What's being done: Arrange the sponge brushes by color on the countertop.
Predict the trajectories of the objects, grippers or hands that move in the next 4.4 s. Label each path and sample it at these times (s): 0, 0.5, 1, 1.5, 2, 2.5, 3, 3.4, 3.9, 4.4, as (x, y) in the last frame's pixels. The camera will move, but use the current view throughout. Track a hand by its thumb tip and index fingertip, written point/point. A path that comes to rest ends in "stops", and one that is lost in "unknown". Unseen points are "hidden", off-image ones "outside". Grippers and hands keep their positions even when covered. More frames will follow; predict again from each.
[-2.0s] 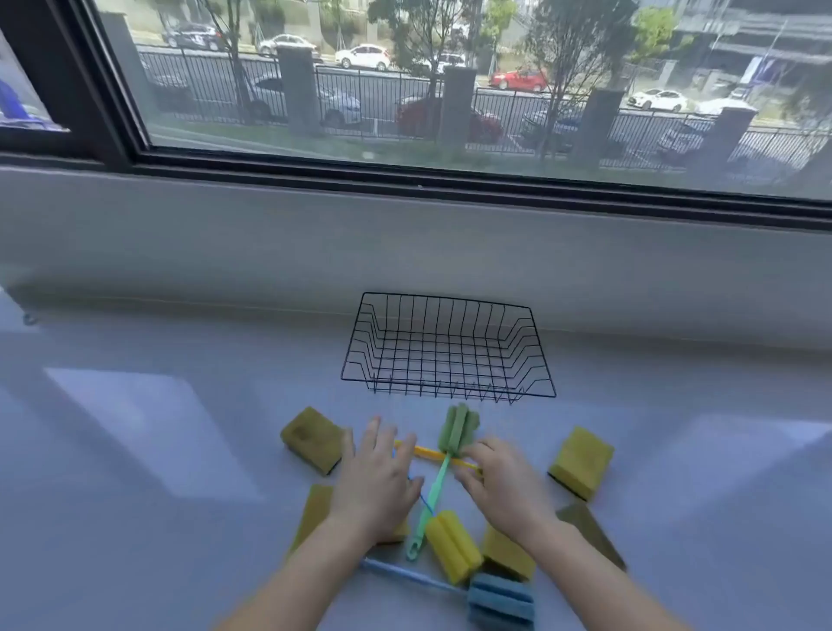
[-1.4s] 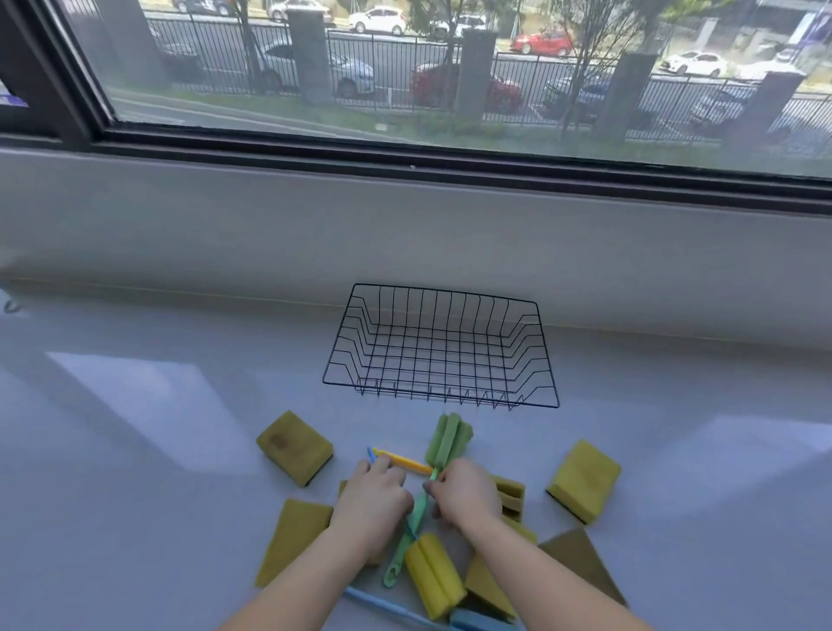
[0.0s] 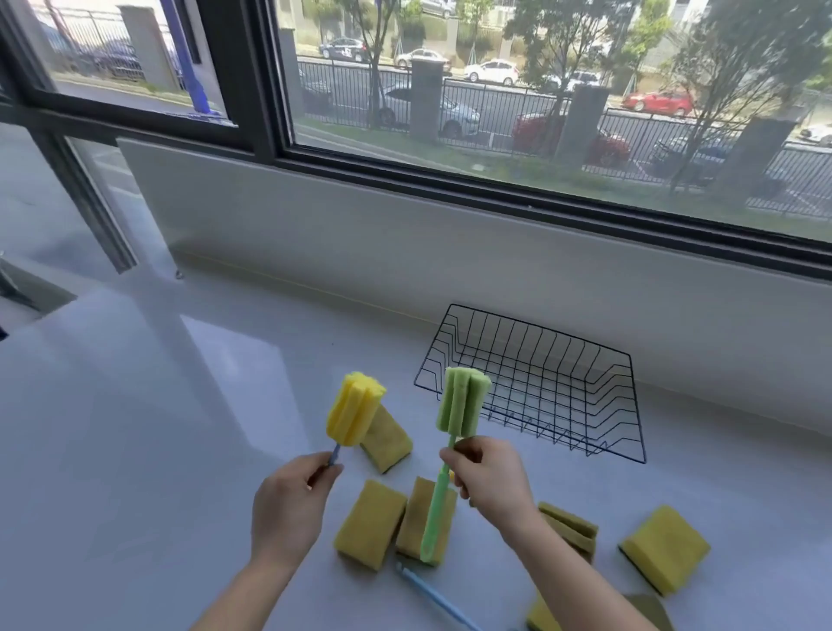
yellow sponge brush with blue handle: (339, 442) (236, 485) (249, 490) stops
green sponge brush: (451, 445) (318, 470) (303, 483) stops
olive sponge brush with orange handle: (553, 524) (553, 524) (553, 524) (553, 524) (553, 524) (534, 510) (500, 495) (525, 508) (549, 503) (548, 491)
blue sponge brush: (455, 613) (455, 613) (455, 613) (455, 613) (455, 613) outside outside outside (462, 626) (408, 548)
left hand: (335, 469)/(338, 465) (240, 508)/(232, 532) (251, 505)/(245, 503) (242, 516)/(230, 494) (319, 515)/(313, 490) outside/(454, 617) outside outside (431, 629)/(433, 628) (387, 568)/(397, 565)
right hand: (445, 452)/(449, 469) (308, 476)/(325, 499) (292, 492)/(309, 507) (312, 486)/(320, 493) (374, 479)/(376, 484) (501, 494)/(501, 505) (481, 483)/(486, 476) (481, 479)/(486, 480) (533, 479)/(523, 479) (539, 469)/(555, 491)

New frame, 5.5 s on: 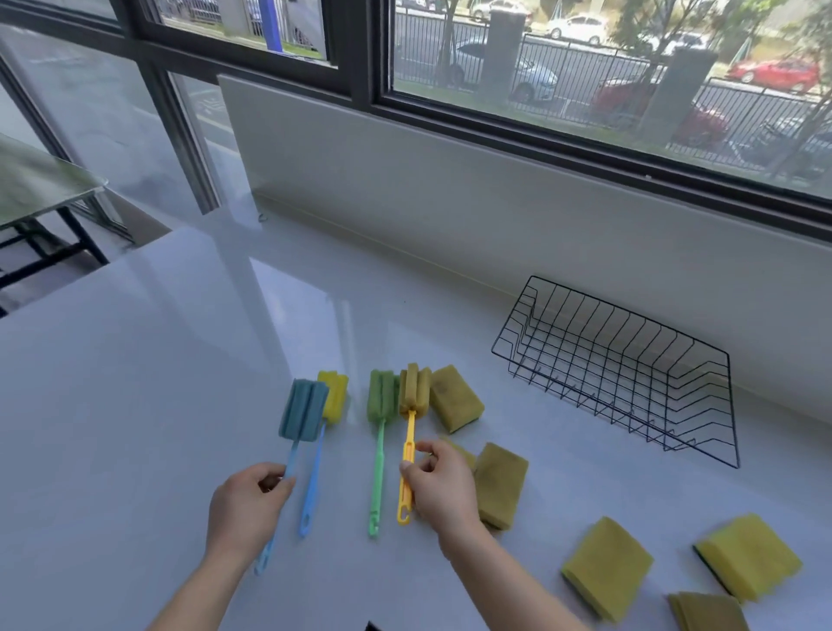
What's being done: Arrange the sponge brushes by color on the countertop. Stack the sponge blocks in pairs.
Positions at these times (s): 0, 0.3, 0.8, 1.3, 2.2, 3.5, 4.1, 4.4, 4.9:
olive sponge brush with orange handle: (411, 424) (409, 434) (410, 440) stops
blue sponge brush: (294, 449) (281, 440) (292, 433) (293, 433) (307, 432) stops
yellow and green sponge block: (607, 567) (607, 567) (607, 567) (607, 567) (607, 567) (638, 575) (610, 568) (618, 607) (660, 629)
yellow and green sponge block: (709, 614) (709, 614) (709, 614) (709, 614) (709, 614) outside (695, 590) (660, 571) (696, 587)
left hand: (291, 480)/(293, 481) (284, 465)/(284, 466) (299, 454)/(291, 463) (291, 458)/(276, 435) (422, 482)/(424, 459) (638, 556)/(641, 518) (611, 555)/(633, 536) (607, 553)/(643, 542) (684, 576)/(705, 571)
right hand: (404, 462)/(411, 444) (398, 474)/(407, 454) (402, 481)/(408, 456) (417, 475)/(413, 457) (498, 494)/(496, 476) outside/(749, 591) (693, 575)/(685, 568) (662, 561)/(653, 559) (692, 577)/(689, 562)

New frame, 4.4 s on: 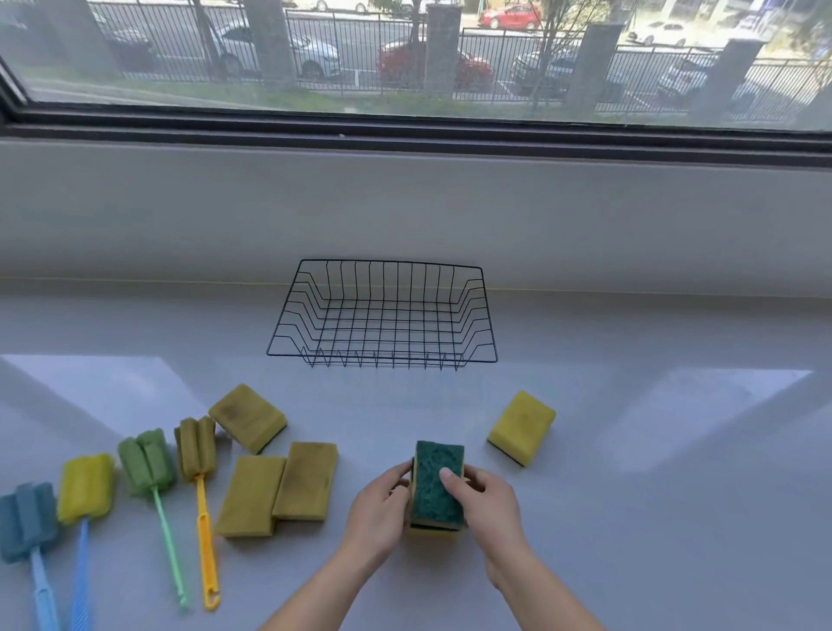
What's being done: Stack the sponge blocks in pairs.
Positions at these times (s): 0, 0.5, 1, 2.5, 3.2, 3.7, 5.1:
yellow and green sponge block: (306, 480) (306, 480) (306, 480) (368, 445) (331, 505) (323, 502) (367, 532)
yellow and green sponge block: (433, 527) (461, 526) (481, 523) stops
yellow and green sponge block: (438, 483) (461, 481) (484, 476) stops
yellow and green sponge block: (521, 427) (521, 427) (521, 427) (508, 383) (382, 462) (341, 490) (356, 483)
left hand: (402, 491)/(427, 464) (448, 478)/(463, 464) (430, 475)/(420, 451) (372, 440)/(356, 411) (350, 559)/(319, 512) (318, 543)/(316, 508) (339, 471)/(334, 467)
right hand: (441, 472)/(439, 473) (465, 472)/(463, 460) (523, 448)/(536, 450) (507, 392)/(520, 361) (375, 480)/(388, 442) (343, 563)/(347, 523) (399, 483)/(391, 521)

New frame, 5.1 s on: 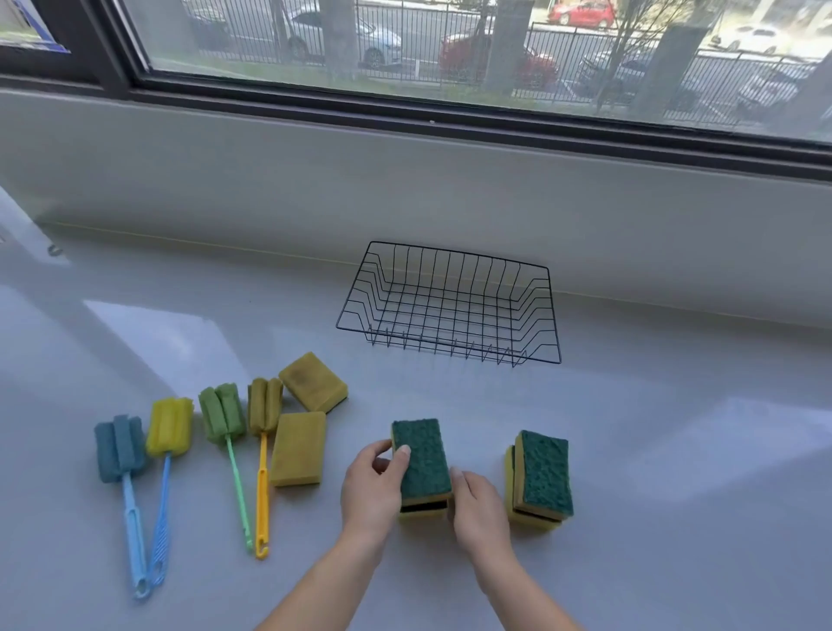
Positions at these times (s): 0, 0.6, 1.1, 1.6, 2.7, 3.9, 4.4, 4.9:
yellow and green sponge block: (313, 384) (313, 384) (313, 384) (313, 384) (310, 383) (417, 414) (381, 446) (364, 457)
yellow and green sponge block: (298, 449) (298, 449) (298, 449) (298, 449) (306, 428) (355, 470) (351, 473) (340, 479)
yellow and green sponge block: (424, 509) (429, 510) (474, 509) (502, 478) stops
yellow and green sponge block: (529, 519) (529, 519) (532, 520) (546, 483) hidden (542, 481) stops
yellow and green sponge block: (543, 475) (543, 475) (544, 473) (554, 440) stops
yellow and green sponge block: (420, 461) (429, 464) (477, 463) (504, 434) stops
left hand: (402, 447)/(396, 442) (427, 463)/(410, 439) (476, 458)/(460, 434) (503, 431)/(494, 413) (304, 481)/(314, 453) (350, 459)/(330, 437) (338, 471)/(331, 446) (342, 468)/(342, 450)
right hand: (456, 468)/(448, 502) (460, 460)/(463, 435) (558, 460)/(575, 461) (553, 440)/(564, 431) (320, 379)/(327, 361) (434, 420)/(414, 422) (387, 454)/(387, 437) (378, 455)/(356, 454)

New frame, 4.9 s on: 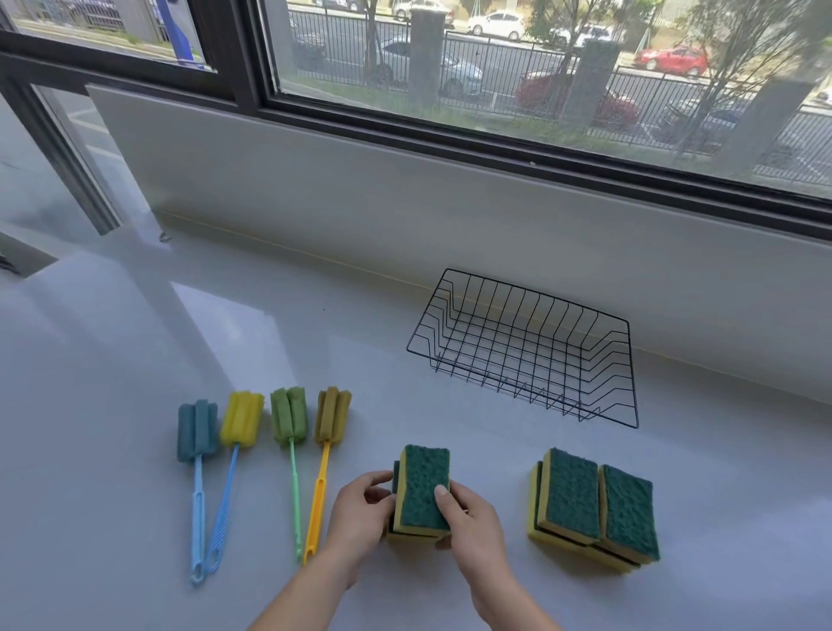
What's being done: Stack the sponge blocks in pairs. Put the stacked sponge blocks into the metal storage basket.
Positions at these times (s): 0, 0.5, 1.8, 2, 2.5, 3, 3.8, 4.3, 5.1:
yellow and green sponge block: (422, 489) (426, 488) (527, 485) (528, 486) (523, 489) (478, 462) (470, 356) (478, 315) (472, 313)
yellow and green sponge block: (395, 507) (423, 536) (524, 530) (529, 532) (522, 532) (484, 504) hidden hidden (469, 337)
yellow and green sponge block: (556, 539) (556, 539) (556, 539) (541, 538) (536, 541) (526, 537) (521, 430) (507, 359) (495, 356)
yellow and green sponge block: (615, 562) (615, 562) (605, 557) hidden hidden hidden (585, 545) stops
yellow and green sponge block: (628, 513) (628, 513) (641, 507) (654, 491) stops
yellow and green sponge block: (571, 494) (571, 494) (571, 494) (566, 494) (553, 501) (537, 499) (532, 397) (520, 331) (502, 325)
left hand: (398, 496)/(400, 477) (431, 489)/(406, 466) (536, 543)/(517, 435) (527, 542)/(538, 433) (514, 528)/(535, 441) (494, 504)/(489, 417) (470, 390)/(480, 310) (479, 335)/(489, 279) (465, 339)/(484, 276)
right hand: (438, 491)/(418, 486) (457, 482)/(465, 467) (610, 509)/(630, 473) (559, 538)/(571, 431) (559, 529)/(555, 459) (554, 518)/(542, 469) (537, 427)/(533, 360) (521, 348)/(523, 296) (499, 346)/(500, 281)

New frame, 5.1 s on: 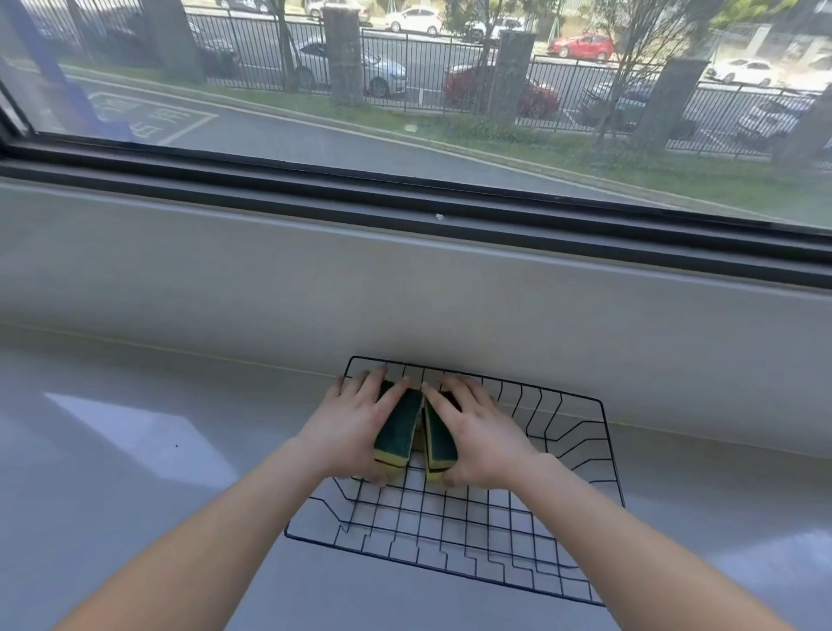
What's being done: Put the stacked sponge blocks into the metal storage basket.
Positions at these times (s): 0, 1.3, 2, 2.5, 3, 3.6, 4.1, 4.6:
yellow and green sponge block: (437, 476) (455, 483) stops
yellow and green sponge block: outside outside outside outside outside (558, 608) (514, 500) (495, 478)
yellow and green sponge block: outside outside outside outside outside outside (540, 475) (518, 445)
left hand: (387, 477)/(404, 374) (433, 516)/(433, 431) outside outside outside (492, 614)/(469, 556) (388, 504)/(364, 454) (383, 503)/(360, 450)
right hand: (437, 478)/(427, 378) (483, 537)/(488, 452) outside outside outside (599, 596)/(604, 584) (526, 452)/(539, 462) (515, 429)/(526, 447)

